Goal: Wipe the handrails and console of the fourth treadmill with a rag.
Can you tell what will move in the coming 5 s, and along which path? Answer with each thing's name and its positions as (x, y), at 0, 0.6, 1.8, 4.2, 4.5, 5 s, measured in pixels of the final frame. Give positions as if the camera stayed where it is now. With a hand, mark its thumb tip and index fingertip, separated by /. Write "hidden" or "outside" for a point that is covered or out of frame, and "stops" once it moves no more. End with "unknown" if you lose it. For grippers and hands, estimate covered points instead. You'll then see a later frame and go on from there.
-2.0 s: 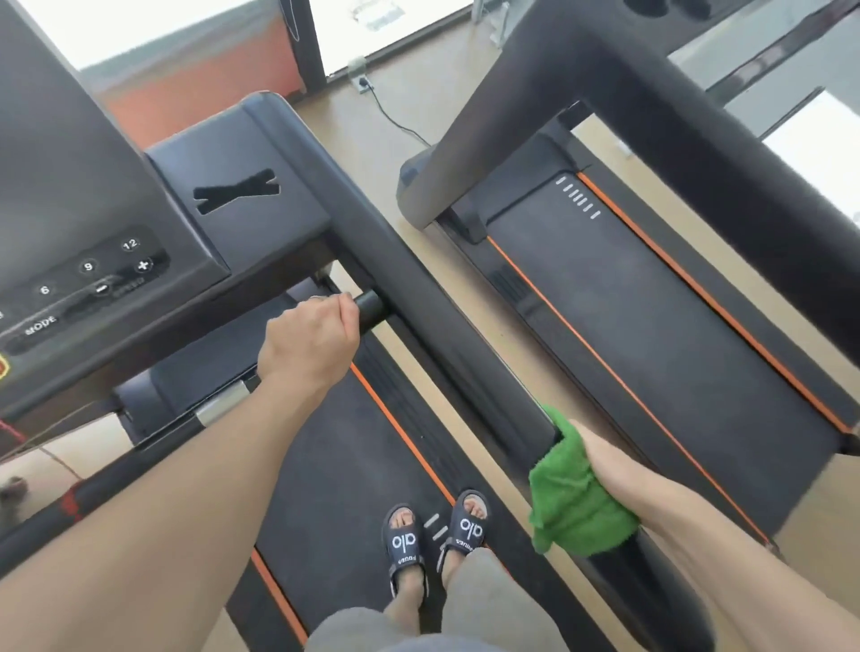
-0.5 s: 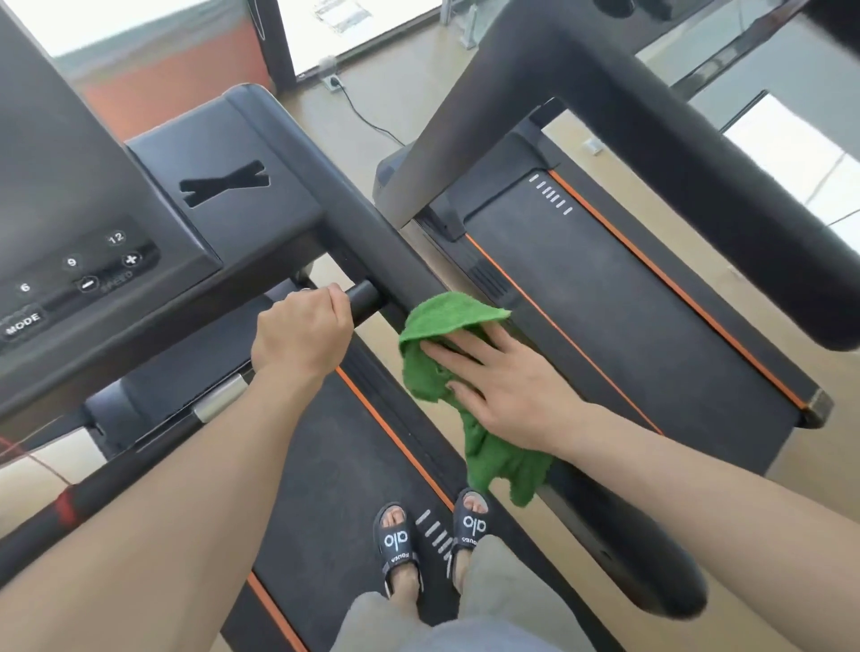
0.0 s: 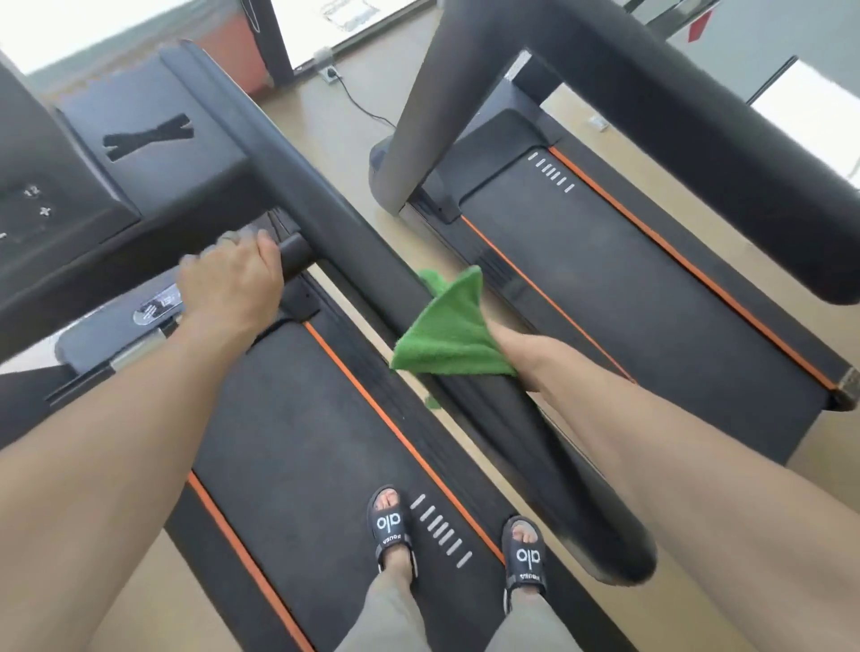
green cleaning rag: (450, 336) (607, 525) (390, 310) (439, 360) (514, 430) (572, 489)
left hand: (255, 238)/(248, 255) (460, 371)/(435, 379) (324, 382)/(327, 369) (389, 430)/(391, 420) (464, 403)/(459, 385) (486, 427)/(470, 404)
right hand: (460, 326)/(449, 354) (604, 507)/(585, 477) (365, 336)/(339, 283) (434, 395)/(399, 348) (505, 384)/(484, 396) (565, 500)/(572, 513)

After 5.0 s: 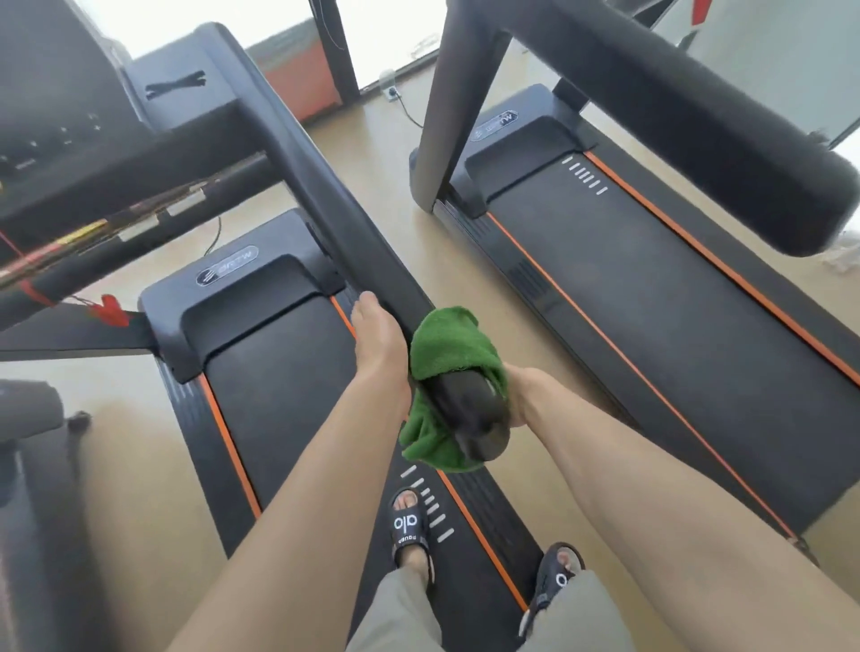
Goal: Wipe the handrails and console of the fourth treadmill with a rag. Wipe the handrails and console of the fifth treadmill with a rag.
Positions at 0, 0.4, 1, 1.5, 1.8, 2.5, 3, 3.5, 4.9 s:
green cleaning rag: (450, 370) (501, 445) (478, 336) (398, 294) (360, 263) (423, 329) (731, 368) outside (769, 143)
left hand: (366, 292)/(381, 297) (401, 329)/(368, 331) (392, 317)/(347, 300) (390, 301)/(380, 307) (346, 264)/(387, 270) (413, 320)/(373, 351) (738, 321)/(689, 341) outside/(851, 155) (781, 130)/(737, 111)
right hand: (444, 380)/(446, 390) (480, 414)/(483, 429) (497, 334)/(487, 309) (440, 302)/(422, 299) (383, 273)/(363, 254) (475, 330)/(473, 340) (782, 275)/(759, 290) outside (769, 148)/(736, 150)

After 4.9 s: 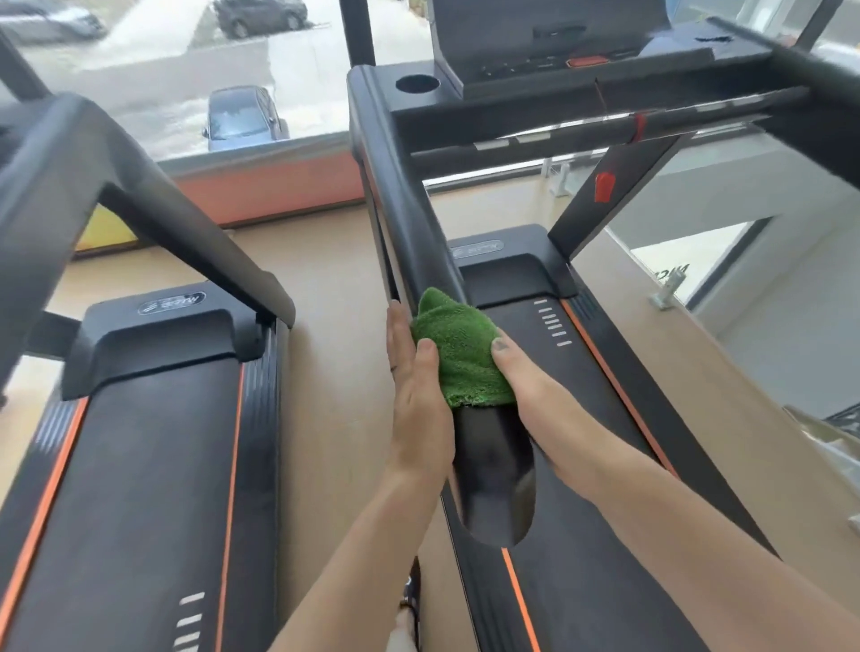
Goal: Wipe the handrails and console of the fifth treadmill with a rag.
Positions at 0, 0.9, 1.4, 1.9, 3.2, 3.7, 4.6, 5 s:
green cleaning rag: (460, 350) (405, 223) (449, 410) (453, 321) (538, 489) (470, 285) (451, 382) (388, 295)
left hand: (429, 338)/(399, 296) (385, 236)/(426, 247) (399, 387)/(442, 396) (469, 294)/(428, 300) (546, 479)/(511, 474) (496, 297)/(478, 298) (439, 375)/(463, 373) (409, 263)/(435, 287)
right hand: (478, 356)/(449, 345) (414, 215)/(413, 217) (464, 438)/(457, 366) (549, 356)/(510, 373) (534, 410)/(489, 432) (528, 383)/(466, 422) (467, 270)/(445, 303) (440, 224)/(410, 267)

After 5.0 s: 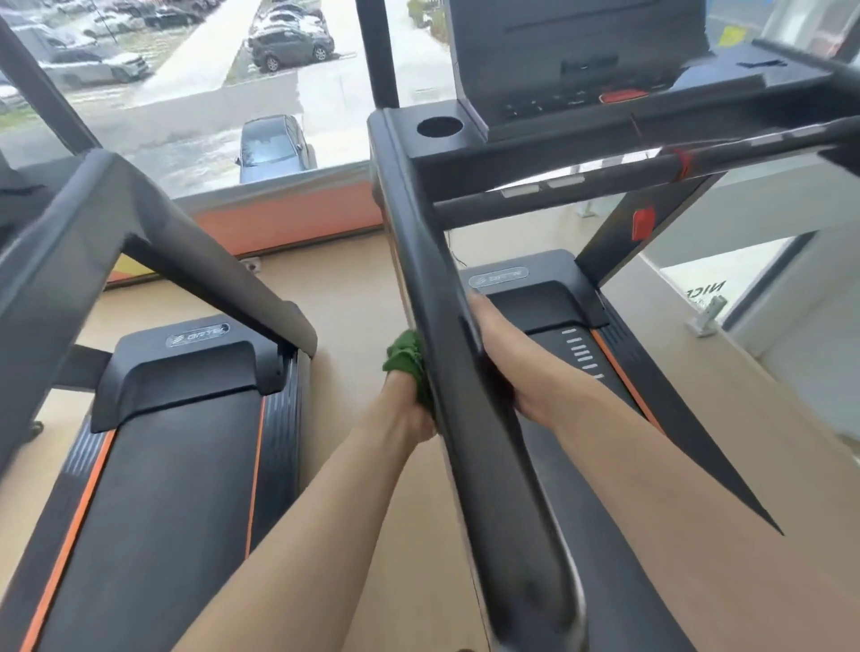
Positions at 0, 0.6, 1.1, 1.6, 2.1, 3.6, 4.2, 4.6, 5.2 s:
green cleaning rag: (408, 363) (446, 291) (470, 334) (433, 253) (421, 213) (462, 290) (416, 202) (417, 199) (410, 158)
left hand: (432, 329)/(461, 352) (455, 271)/(402, 251) (482, 320)/(419, 286) (447, 255)/(388, 222) (411, 185)/(382, 214) (477, 315)/(460, 292) (442, 205)/(394, 190) (423, 193)/(380, 206) (394, 145)/(374, 170)
right hand: (466, 293)/(433, 336) (495, 288)/(452, 327) (508, 286)/(479, 323) (543, 172)/(521, 201) (489, 222)/(475, 209) (490, 223)/(472, 212) (501, 230)/(482, 217) (483, 224)/(468, 212) (486, 217)/(474, 205)

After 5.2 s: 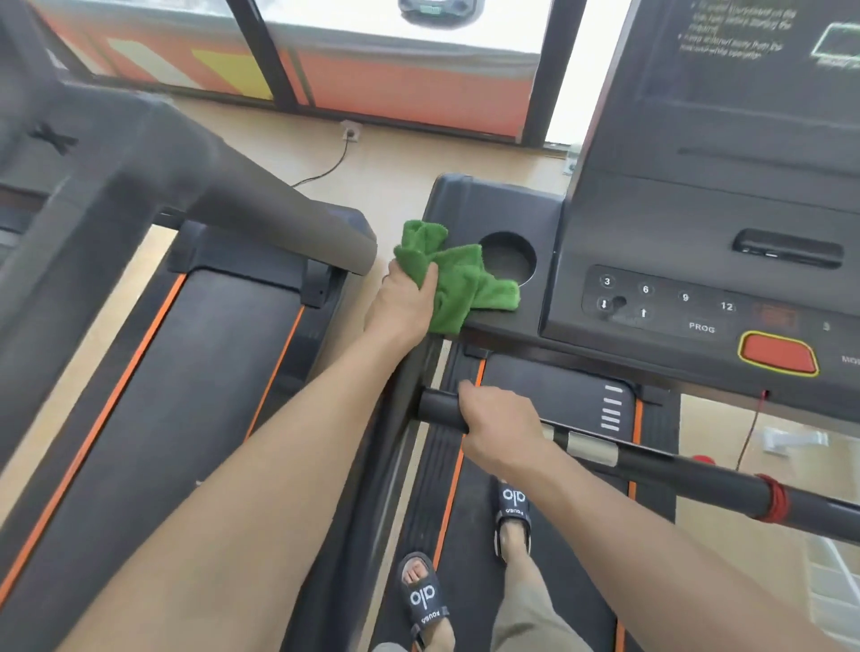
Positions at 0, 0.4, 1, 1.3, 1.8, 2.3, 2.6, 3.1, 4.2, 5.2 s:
green cleaning rag: (450, 278) (456, 257) (465, 248) (501, 206) (526, 258) (502, 245) (497, 257) (505, 261) (520, 266) (484, 355)
left hand: (430, 267)/(405, 268) (433, 238)/(405, 251) (463, 242)/(423, 204) (508, 180)/(487, 155) (518, 287)/(528, 227) (430, 228)/(413, 213) (418, 226)/(405, 213) (381, 259)/(371, 245) (392, 294)/(386, 285) (392, 296)/(394, 291)
right hand: (480, 429)/(474, 407) (491, 316)/(488, 278) (490, 335)/(480, 265) (491, 331)/(484, 261) (511, 221)/(504, 202) (484, 212)/(496, 175) (486, 213)/(500, 178) (480, 259)/(488, 280) (516, 276)/(525, 289) (493, 342)/(490, 336)

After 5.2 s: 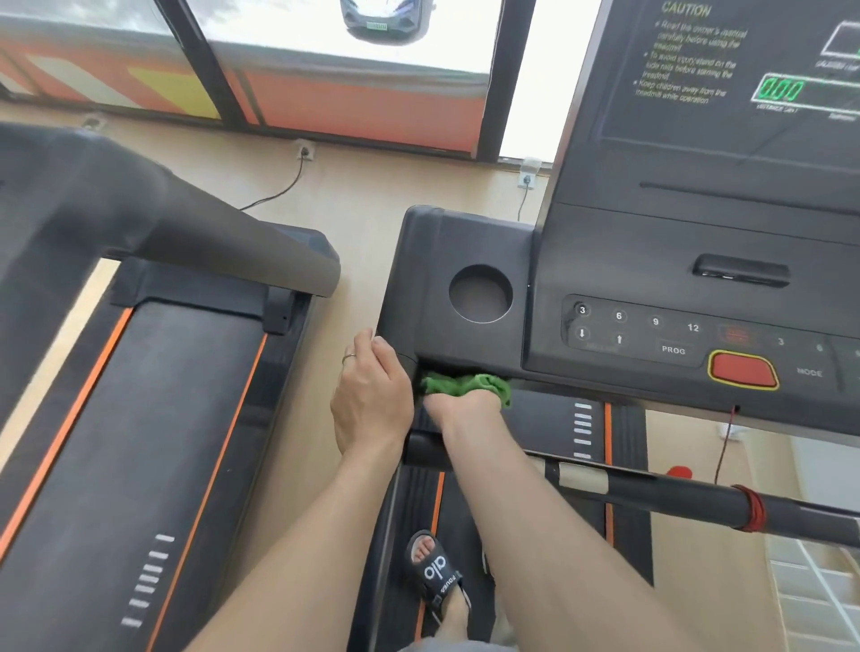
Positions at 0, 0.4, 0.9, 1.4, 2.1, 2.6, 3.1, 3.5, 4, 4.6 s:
green cleaning rag: (466, 390) (529, 392) (449, 281) (364, 478) (423, 410) (459, 460) (462, 473) (590, 481) (489, 485) (504, 491)
left hand: (371, 340)/(371, 332) (364, 341)/(365, 331) (287, 363)/(314, 346) (269, 399)/(301, 381) (435, 455)/(442, 422) (479, 485)/(465, 429) (441, 497)/(447, 429) (586, 499)/(577, 452) (505, 481)/(501, 452) (504, 490)/(506, 462)
right hand: (476, 378)/(471, 369) (531, 389)/(543, 377) (471, 263)/(453, 290) (327, 541)/(333, 509) (427, 508)/(418, 449) (569, 481)/(559, 455) (575, 482)/(561, 451) (610, 493)/(602, 449) (642, 492)/(630, 461) (695, 514)/(684, 475)

